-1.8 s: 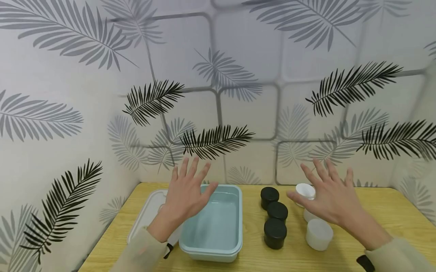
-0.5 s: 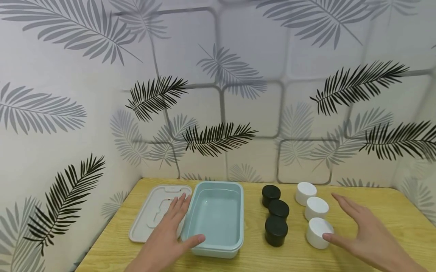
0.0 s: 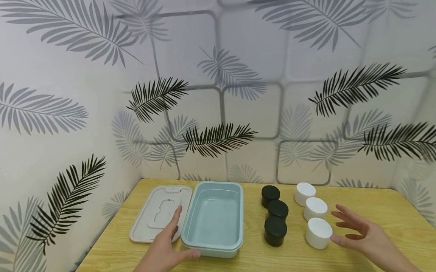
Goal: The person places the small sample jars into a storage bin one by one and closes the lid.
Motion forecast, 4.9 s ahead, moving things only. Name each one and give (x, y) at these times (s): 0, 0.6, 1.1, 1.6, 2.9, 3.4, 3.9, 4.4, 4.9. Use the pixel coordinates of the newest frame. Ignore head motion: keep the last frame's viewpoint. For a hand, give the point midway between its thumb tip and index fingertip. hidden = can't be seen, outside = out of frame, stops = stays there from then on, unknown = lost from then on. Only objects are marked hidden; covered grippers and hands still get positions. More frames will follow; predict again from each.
small white jar: (318, 233) (318, 233) (319, 233) (318, 233) (258, 175) (218, 188) (209, 196) (208, 199) (209, 200)
right hand: (325, 211) (320, 218) (317, 219) (314, 218) (256, 169) (220, 181) (210, 187) (209, 190) (211, 191)

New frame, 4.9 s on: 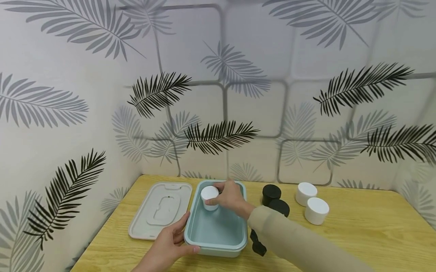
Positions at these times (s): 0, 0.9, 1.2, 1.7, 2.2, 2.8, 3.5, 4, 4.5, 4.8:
small white jar: (316, 211) (316, 211) (316, 211) (316, 211) (316, 210) (318, 209) (256, 189) (216, 204) (209, 209) (207, 214)
right hand: (211, 189) (217, 182) (246, 169) (314, 191) (312, 198) (312, 197) (253, 182) (217, 196) (210, 199) (209, 204)

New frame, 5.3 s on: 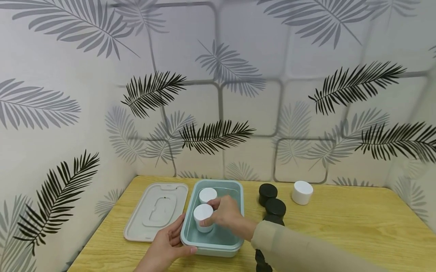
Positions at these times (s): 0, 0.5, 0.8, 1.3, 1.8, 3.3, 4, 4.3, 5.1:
small white jar: (302, 192) (302, 192) (302, 192) (302, 192) (302, 192) (305, 184) (244, 195) (220, 216) (201, 228)
right hand: (206, 208) (208, 211) (209, 211) (215, 202) (285, 165) (298, 176) (243, 187) (220, 206) (203, 220)

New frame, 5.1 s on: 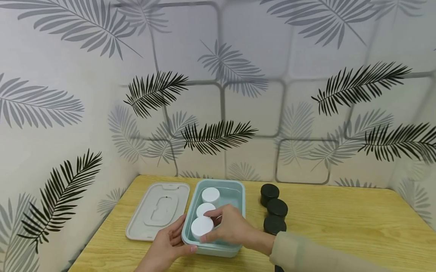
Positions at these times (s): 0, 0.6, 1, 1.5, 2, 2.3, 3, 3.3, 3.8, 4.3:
right hand: (204, 220) (205, 222) (206, 224) (207, 221) (218, 208) (256, 183) (276, 218) (273, 223) (271, 221) (267, 212)

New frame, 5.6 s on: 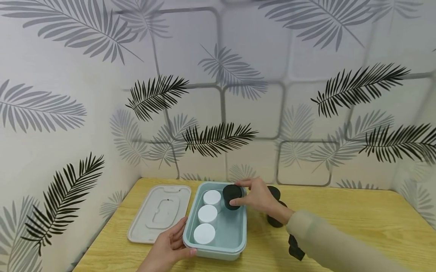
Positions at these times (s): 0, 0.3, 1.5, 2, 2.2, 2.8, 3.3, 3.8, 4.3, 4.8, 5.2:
small black jar: (277, 216) (277, 216) (277, 216) (277, 216) (277, 216) (276, 213) (277, 209) (256, 186) (231, 198) (226, 210) (226, 213)
right hand: (233, 188) (233, 189) (233, 189) (265, 184) (276, 194) (273, 204) (274, 198) (255, 180) (233, 192) (227, 201) (227, 205)

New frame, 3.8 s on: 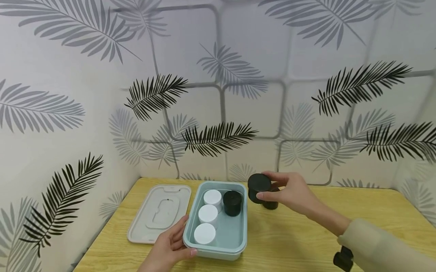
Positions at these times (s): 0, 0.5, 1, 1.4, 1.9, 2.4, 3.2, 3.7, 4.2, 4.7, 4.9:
small black jar: (260, 187) (233, 200) (228, 212) (228, 215) (229, 218) stops
small black jar: (270, 202) (270, 202) (270, 202) (270, 202) (270, 202) (270, 202) (272, 196) (271, 198) (265, 195) (240, 208) (233, 222)
right hand: (257, 180) (234, 193) (228, 202) (228, 206) (229, 208) (231, 202) (268, 186) (267, 190) (261, 188) (237, 200) (230, 212)

